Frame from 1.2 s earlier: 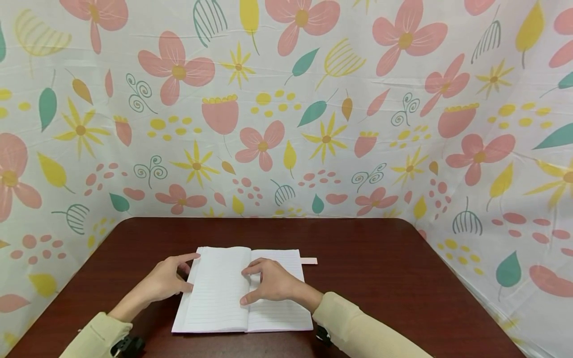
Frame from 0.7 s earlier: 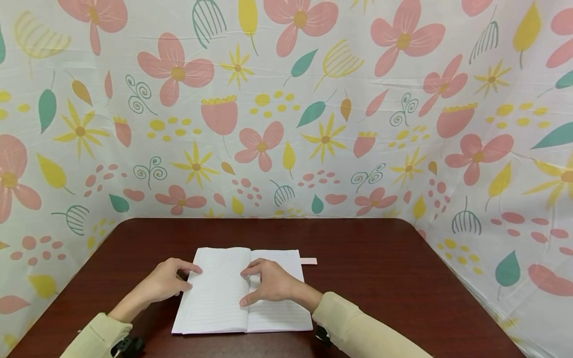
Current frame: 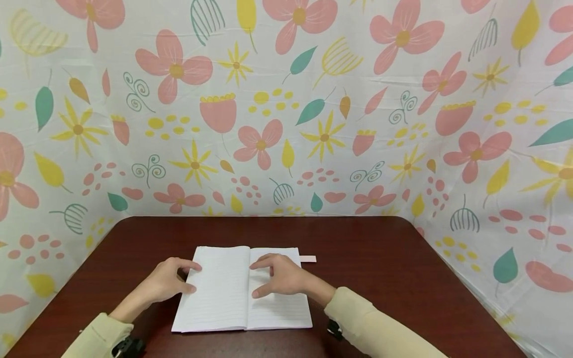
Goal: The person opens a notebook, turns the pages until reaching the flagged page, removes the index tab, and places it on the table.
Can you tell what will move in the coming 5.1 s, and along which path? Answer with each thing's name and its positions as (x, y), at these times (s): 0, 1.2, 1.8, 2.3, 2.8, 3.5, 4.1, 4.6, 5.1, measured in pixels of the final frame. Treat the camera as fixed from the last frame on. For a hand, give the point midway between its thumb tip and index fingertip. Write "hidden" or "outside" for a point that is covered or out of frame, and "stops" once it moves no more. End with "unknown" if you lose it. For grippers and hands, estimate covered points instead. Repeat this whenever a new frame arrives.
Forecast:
right hand: (261, 283) (307, 287) (308, 287) (306, 287) (301, 287) (291, 287) (280, 287) (273, 286) (267, 283)

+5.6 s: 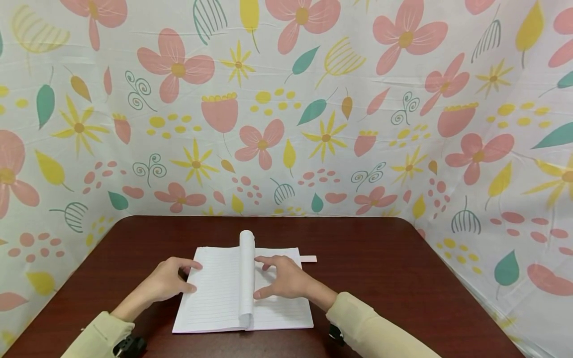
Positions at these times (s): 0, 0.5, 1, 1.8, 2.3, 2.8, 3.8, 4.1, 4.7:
left hand: (207, 280) (208, 280) (208, 279) (208, 280) (208, 280) (207, 280) (207, 272) (206, 267) (207, 276)
right hand: (263, 277) (259, 273) (256, 275) (253, 279) (252, 280) (250, 283) (248, 292) stops

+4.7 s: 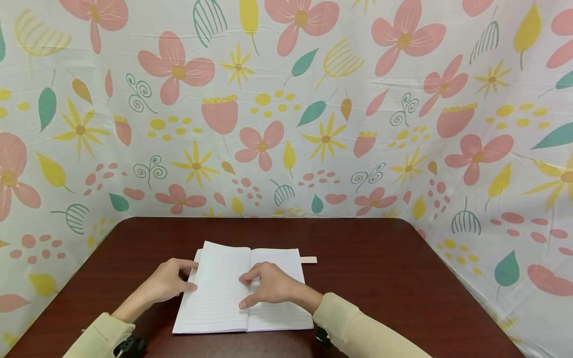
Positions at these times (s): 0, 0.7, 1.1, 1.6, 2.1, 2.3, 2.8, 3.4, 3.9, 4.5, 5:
right hand: (248, 294) (269, 287) (287, 285) (302, 283) (306, 286) (307, 287) (308, 288) (307, 289) (303, 288) (297, 289) (291, 288)

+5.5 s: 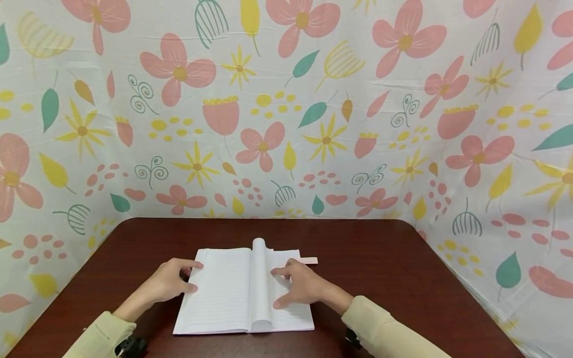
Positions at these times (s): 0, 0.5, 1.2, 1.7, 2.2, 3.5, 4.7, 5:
left hand: (209, 278) (210, 278) (209, 278) (209, 278) (209, 278) (209, 278) (207, 267) (209, 273)
right hand: (281, 289) (273, 287) (258, 281) (256, 281) (257, 279) (250, 281) (251, 292) (252, 292)

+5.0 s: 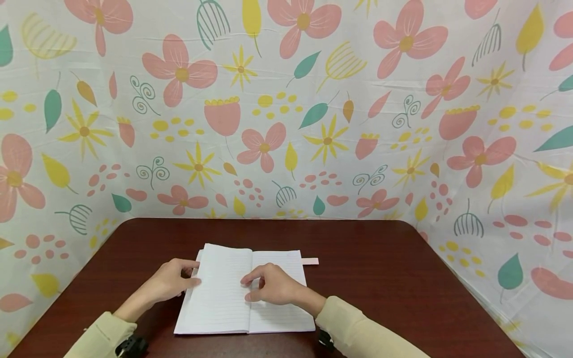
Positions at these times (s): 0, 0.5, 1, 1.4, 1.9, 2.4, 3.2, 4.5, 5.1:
right hand: (253, 292) (271, 285) (308, 284) (313, 288) (312, 289) (311, 290) (303, 290) (283, 292) (272, 290)

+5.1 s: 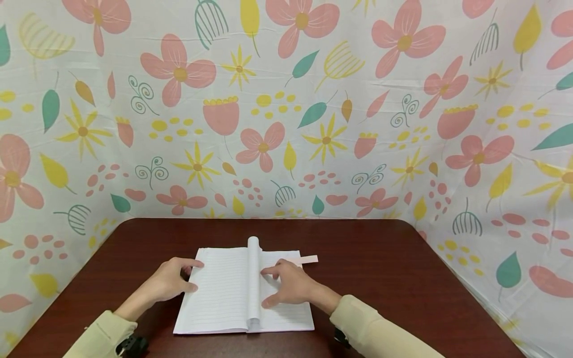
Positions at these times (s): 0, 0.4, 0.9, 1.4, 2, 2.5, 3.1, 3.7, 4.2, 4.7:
right hand: (271, 290) (266, 288) (260, 285) (257, 285) (255, 288) (255, 292) (255, 292) (255, 293) (256, 292) (283, 271)

